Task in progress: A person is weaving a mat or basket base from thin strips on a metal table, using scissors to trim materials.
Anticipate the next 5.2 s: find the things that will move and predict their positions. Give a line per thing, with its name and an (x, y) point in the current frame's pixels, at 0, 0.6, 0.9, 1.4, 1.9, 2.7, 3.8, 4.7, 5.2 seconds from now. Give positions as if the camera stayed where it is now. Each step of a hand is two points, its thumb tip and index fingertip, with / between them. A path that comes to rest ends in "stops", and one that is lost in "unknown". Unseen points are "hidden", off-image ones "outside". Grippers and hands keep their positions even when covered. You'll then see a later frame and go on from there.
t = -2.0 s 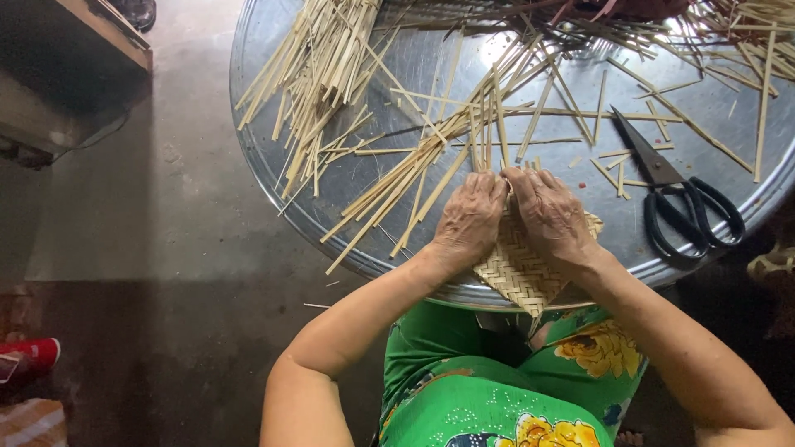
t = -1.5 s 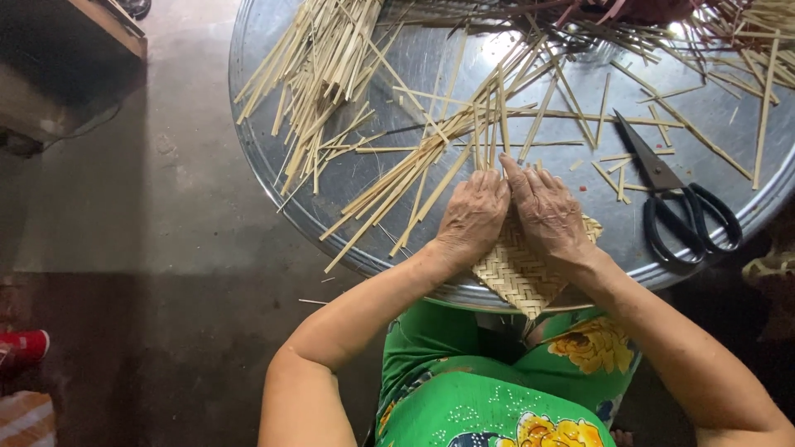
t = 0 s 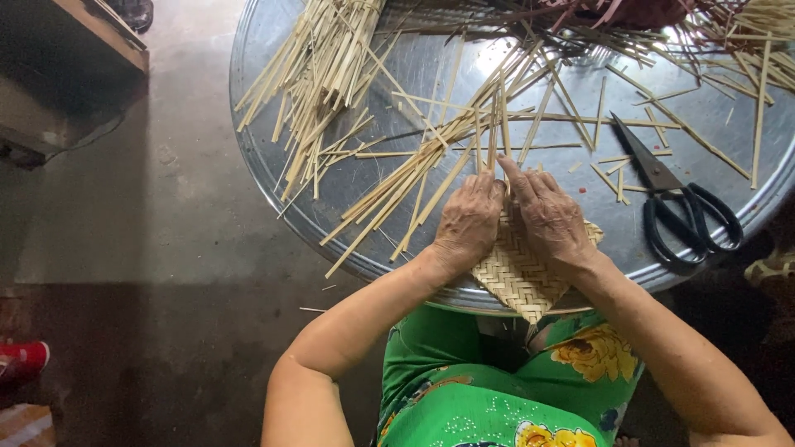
left hand: (493, 202)/(499, 191) (496, 198)/(501, 190) (503, 200)/(509, 199) (501, 204)/(515, 194) (498, 204)/(516, 192) (509, 202)/(519, 200) (481, 201)/(479, 196) (468, 206)/(472, 200) (477, 219)/(486, 212)
right hand: (525, 195)/(497, 154) (527, 200)/(502, 163) (548, 195)/(536, 160) (532, 200)/(517, 162) (521, 200)/(512, 164) (553, 176)/(526, 155) (512, 210)/(509, 185) (511, 209)/(507, 203) (511, 211)/(505, 201)

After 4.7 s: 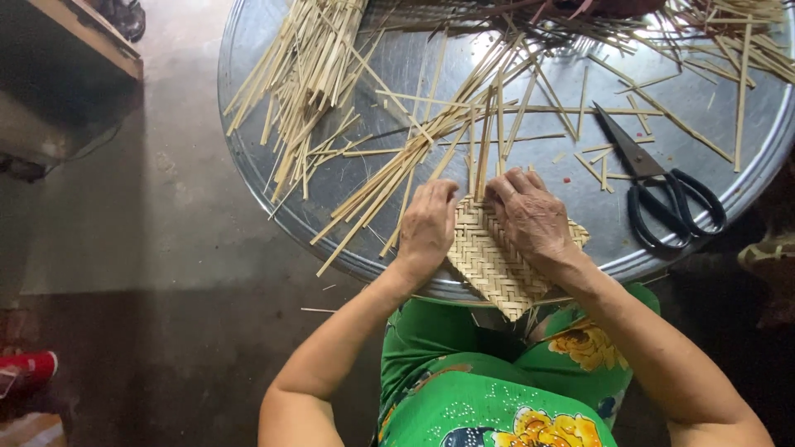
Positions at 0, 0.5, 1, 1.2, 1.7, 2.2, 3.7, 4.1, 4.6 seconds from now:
left hand: (453, 200)/(457, 194) (463, 213)/(471, 206) (461, 189)/(467, 176) (477, 184)/(473, 179) (477, 202)/(471, 194) (482, 198)/(478, 186) (477, 201)/(472, 202) stops
right hand: (496, 202)/(491, 196) (496, 204)/(490, 195) (497, 205)/(491, 193) (499, 204)/(491, 195) (493, 208)/(493, 194) (493, 213)/(492, 194) (502, 203)/(514, 203) (496, 207)/(507, 208) (494, 208)/(507, 212)

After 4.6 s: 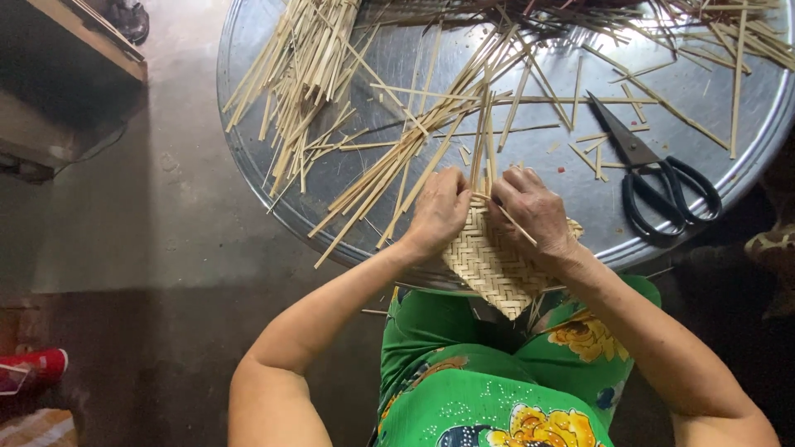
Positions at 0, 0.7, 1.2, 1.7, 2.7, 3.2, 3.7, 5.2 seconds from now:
left hand: (469, 196)/(464, 197) (475, 201)/(480, 198) (470, 200)/(475, 199) (462, 198)/(469, 203) (451, 192)/(449, 186) (459, 210)/(462, 190) (460, 210)/(461, 215) (465, 213)/(468, 176)
right hand: (489, 198)/(500, 202) (490, 196)/(482, 182) (472, 191)/(474, 185) (472, 202)/(473, 188) (465, 204)/(476, 198) (465, 205)/(473, 196) (473, 210)/(473, 210) (491, 176)/(498, 194)

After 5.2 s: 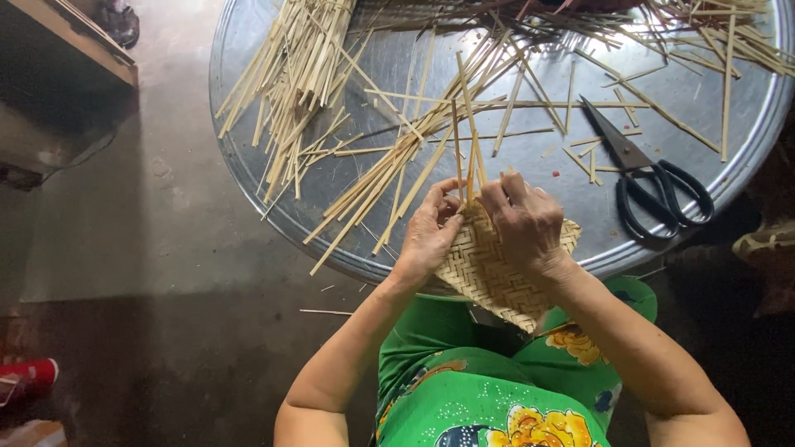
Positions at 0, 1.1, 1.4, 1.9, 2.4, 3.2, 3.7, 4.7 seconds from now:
woven straw mat: (506, 261) (503, 266) (505, 268) (518, 274) (517, 275) (517, 283) (515, 282) (510, 285)
left hand: (462, 219)/(464, 182) (467, 217)/(467, 190) (460, 213)/(462, 185) (484, 246)/(478, 224) (476, 235)/(470, 224) (493, 254)/(492, 230) (487, 247)/(494, 225) (486, 243)/(478, 222)
right hand: (488, 182)/(495, 201) (488, 208)/(485, 205) (483, 203)/(486, 200) (488, 205)/(490, 202) (490, 215)/(487, 215) (498, 213)/(505, 213) (501, 217)/(507, 218) (503, 231)/(507, 224)

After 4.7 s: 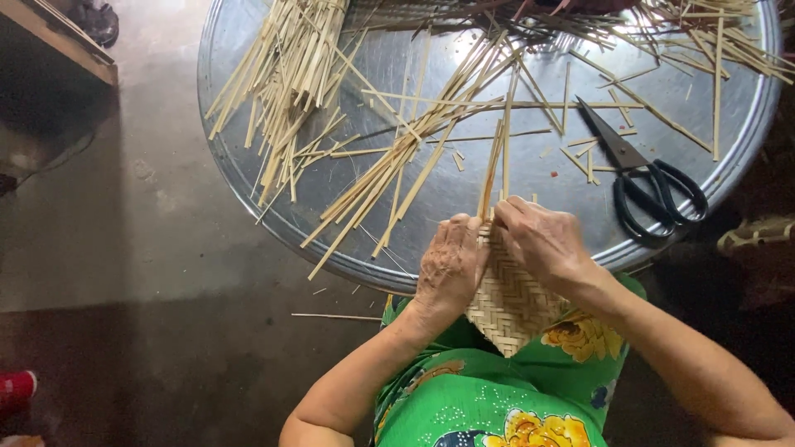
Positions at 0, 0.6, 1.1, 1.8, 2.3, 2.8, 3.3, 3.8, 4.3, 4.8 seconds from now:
woven straw mat: (512, 286) (510, 286) (504, 288) (508, 287) (509, 290) (520, 292) (522, 294) stops
left hand: (487, 244)/(479, 223) (487, 248)/(476, 221) (482, 209)/(481, 196) (483, 223)/(474, 220) (491, 222)/(502, 217) (511, 237)/(524, 228) (512, 235)/(514, 231) (513, 235)/(514, 231) (511, 230)/(517, 229) (505, 228)/(510, 223)
right hand: (502, 232)/(506, 225) (490, 237)/(502, 230) (492, 235)/(500, 229) (488, 237)/(500, 232) (501, 236)/(512, 232) (536, 236)/(531, 218) (534, 235)/(537, 211) (517, 206)/(526, 202) (506, 171)/(521, 172) (525, 193)/(531, 181)

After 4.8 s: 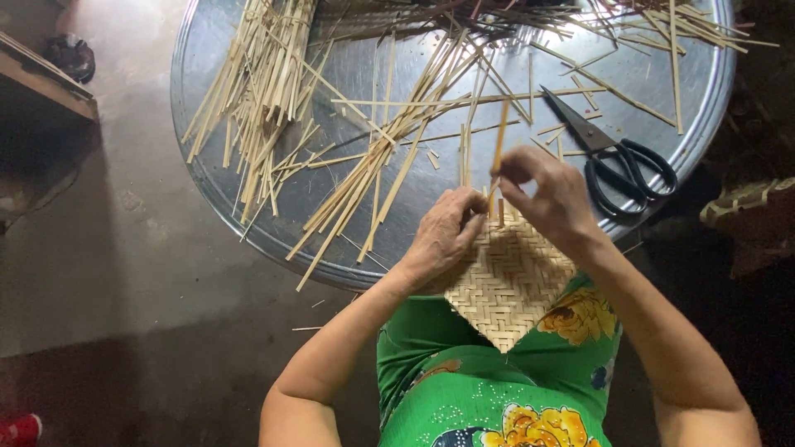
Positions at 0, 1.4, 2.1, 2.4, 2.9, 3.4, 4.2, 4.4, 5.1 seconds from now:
left hand: (481, 220)/(485, 214) (498, 228)/(480, 222) (498, 243)/(487, 224) (498, 240)/(486, 227) (501, 240)/(485, 223) (493, 235)/(478, 225) (488, 238)/(482, 219) (462, 215)/(454, 184) (486, 216)/(482, 208)
right hand: (496, 184)/(500, 172) (511, 229)/(518, 221) (513, 225)/(506, 212) (507, 239)/(505, 229) (500, 225)/(515, 227) (501, 225)/(509, 225) (486, 212)/(497, 208) (489, 209)/(497, 207) (475, 194)/(495, 200)

